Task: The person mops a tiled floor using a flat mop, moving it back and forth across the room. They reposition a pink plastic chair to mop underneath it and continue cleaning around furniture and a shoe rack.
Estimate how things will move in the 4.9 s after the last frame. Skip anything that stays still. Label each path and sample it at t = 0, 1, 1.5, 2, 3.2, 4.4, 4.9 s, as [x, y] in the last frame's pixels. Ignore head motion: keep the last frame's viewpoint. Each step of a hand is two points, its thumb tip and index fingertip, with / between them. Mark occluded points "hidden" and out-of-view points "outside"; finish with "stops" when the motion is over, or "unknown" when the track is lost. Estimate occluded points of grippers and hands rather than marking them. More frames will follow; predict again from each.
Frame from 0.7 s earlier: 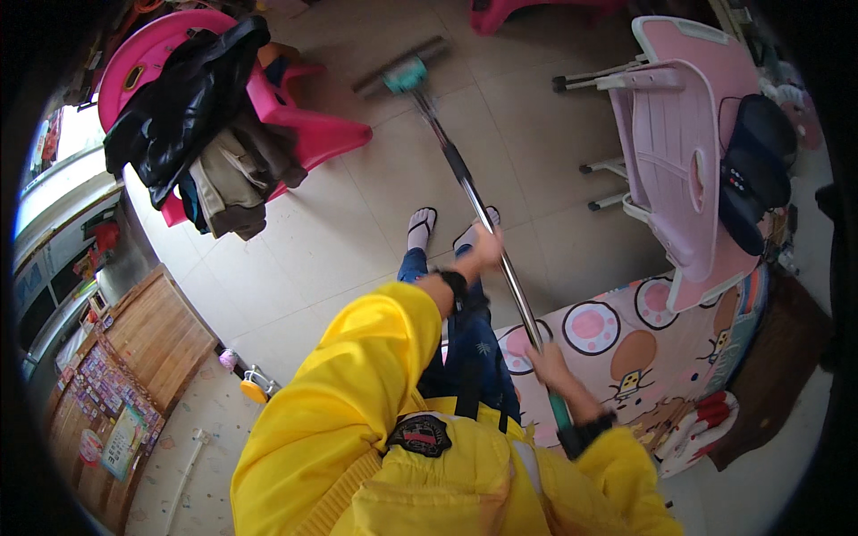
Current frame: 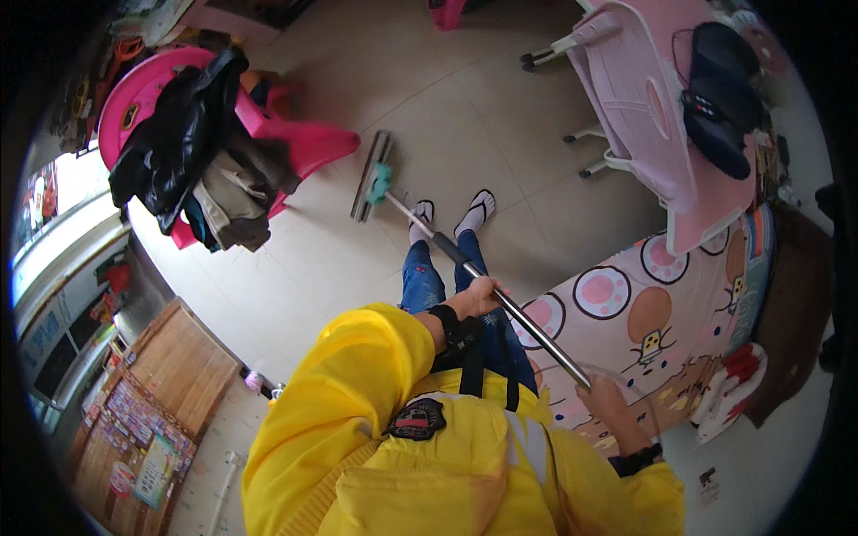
flat mop with metal pole and teal head: [459, 257] [540, 258] [543, 257] [524, 208] [523, 196] [483, 207] [519, 76]
pink plastic armchair with black cushion and lace cover: [452, 11] [452, 11] [452, 11] outside outside stops
left hand: [495, 282]/[498, 283] [541, 286]/[540, 290] [415, 29]/[420, 35] outside [258, 63]/[257, 65] [499, 259]/[488, 269] [523, 134]/[518, 136]
right hand: [579, 387]/[589, 386] [579, 429]/[587, 440] [578, 419]/[585, 433] [573, 413]/[589, 443] [576, 415]/[590, 441] [467, 464]/[488, 477] [489, 304]/[505, 325]

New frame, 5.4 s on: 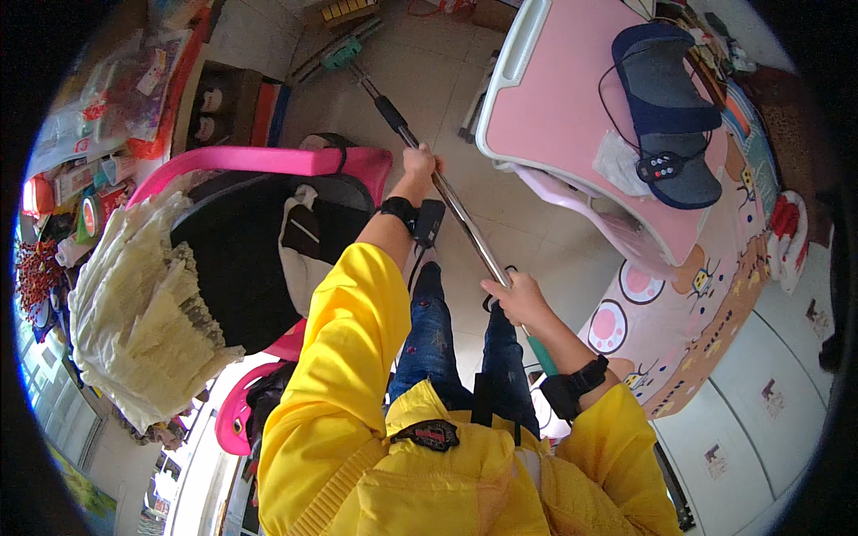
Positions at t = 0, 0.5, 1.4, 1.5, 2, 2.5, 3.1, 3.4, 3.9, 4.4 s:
flat mop with metal pole and teal head: [406, 137] [479, 228] [451, 114] [460, 120] [473, 181] [433, 188] [460, 191] [502, 221] [449, 170] [528, 212]
left hand: [427, 145]/[429, 153] [505, 256]/[497, 261] [451, 128]/[465, 131] [465, 137]/[478, 140] [488, 212]/[494, 220] [464, 228]/[454, 231] [492, 212]/[502, 228] [541, 262]/[524, 263] [482, 213]/[469, 208] [564, 238]/[554, 242]
right hand: [487, 286]/[503, 299] [534, 390]/[545, 402] [521, 255]/[530, 272] [520, 268]/[526, 288] [522, 348]/[529, 367] [507, 345]/[516, 354] [560, 343]/[571, 352] [575, 386]/[579, 400] [522, 331]/[527, 350] [621, 345]/[632, 358]

